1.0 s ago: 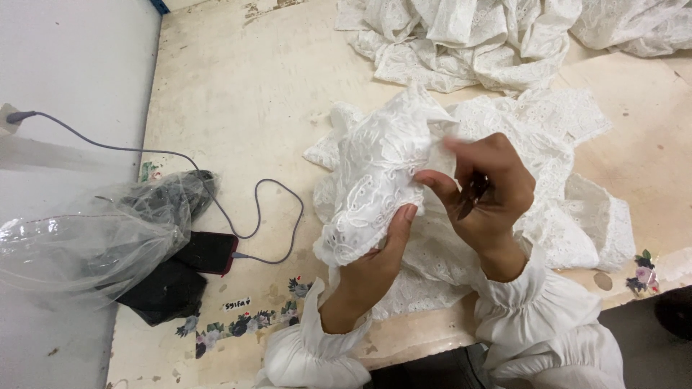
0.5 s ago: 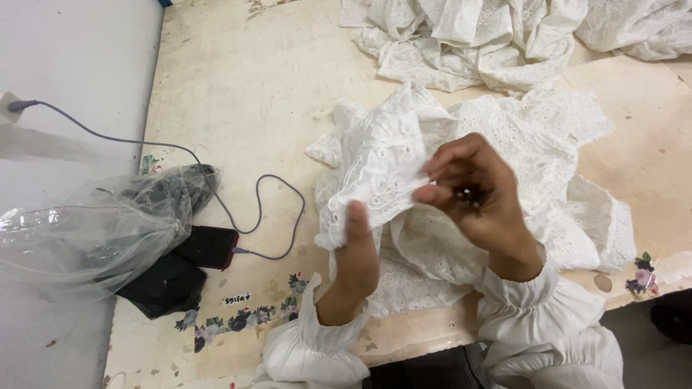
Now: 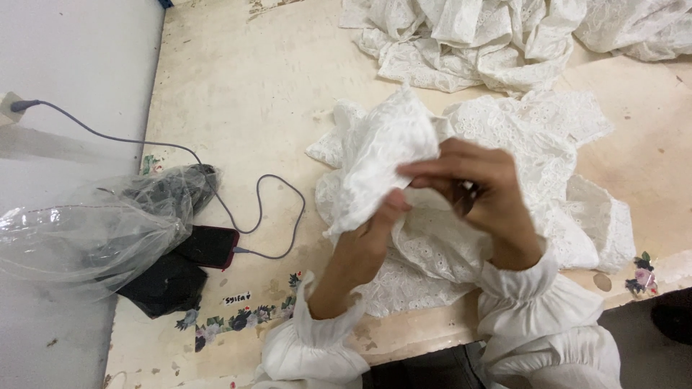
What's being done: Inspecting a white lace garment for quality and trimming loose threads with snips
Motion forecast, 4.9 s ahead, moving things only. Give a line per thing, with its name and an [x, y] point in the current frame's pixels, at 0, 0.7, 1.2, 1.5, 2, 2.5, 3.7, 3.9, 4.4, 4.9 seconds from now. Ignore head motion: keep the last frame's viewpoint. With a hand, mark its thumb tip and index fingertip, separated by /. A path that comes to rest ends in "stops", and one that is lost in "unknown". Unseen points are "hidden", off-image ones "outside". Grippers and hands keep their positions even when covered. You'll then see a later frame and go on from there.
white lace garment: [443, 200] [464, 195] [463, 190] [460, 184] [445, 155] [431, 160] [454, 164] [461, 162] [451, 149] [440, 152]
dark thread snips: [467, 189] [584, 119] [616, 115] [644, 116] [581, 112] [529, 131] [603, 144] [643, 132] [587, 143] [556, 124]
left hand: [389, 205]/[401, 179] [376, 172]/[383, 184] [333, 178]/[329, 197] [351, 182]/[340, 175] [291, 154]/[285, 150] [328, 152]/[328, 150] [358, 157]/[375, 131] [401, 170]/[411, 132] [471, 236]/[476, 209] [429, 178]/[441, 178]
right hand: [417, 184]/[411, 169] [545, 98]/[534, 114] [583, 80]/[572, 105] [613, 69]/[602, 89] [538, 87]/[535, 92] [474, 90]/[488, 76] [605, 91]/[581, 97] [645, 70]/[631, 76] [569, 95]/[551, 107] [523, 95]/[519, 98]

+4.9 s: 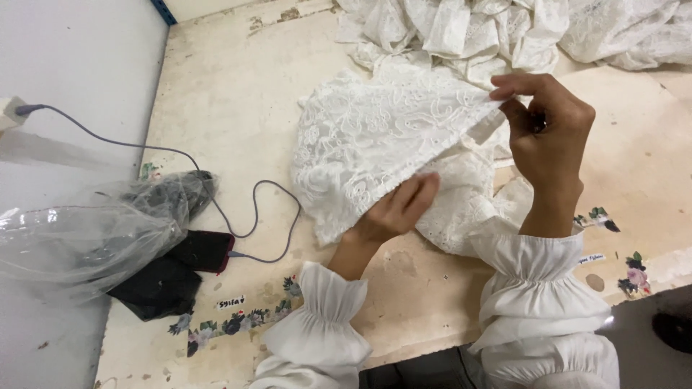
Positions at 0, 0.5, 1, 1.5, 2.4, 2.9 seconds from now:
white lace garment: [427, 151] [424, 152] [415, 142] [422, 152] [432, 145] [457, 138]
dark thread snips: [536, 122] [529, 125] [423, 177] [541, 116] [423, 175] [624, 132]
left hand: [418, 178]/[428, 177] [349, 153]/[349, 171] [368, 162]/[373, 172] [333, 147]/[328, 162] [357, 181]/[363, 170] [322, 148]/[313, 142]
right hand: [505, 95]/[500, 97] [490, 117]/[486, 119] [398, 171]/[392, 139] [498, 99]/[507, 109] [382, 176]/[386, 128] [598, 105]/[605, 103]

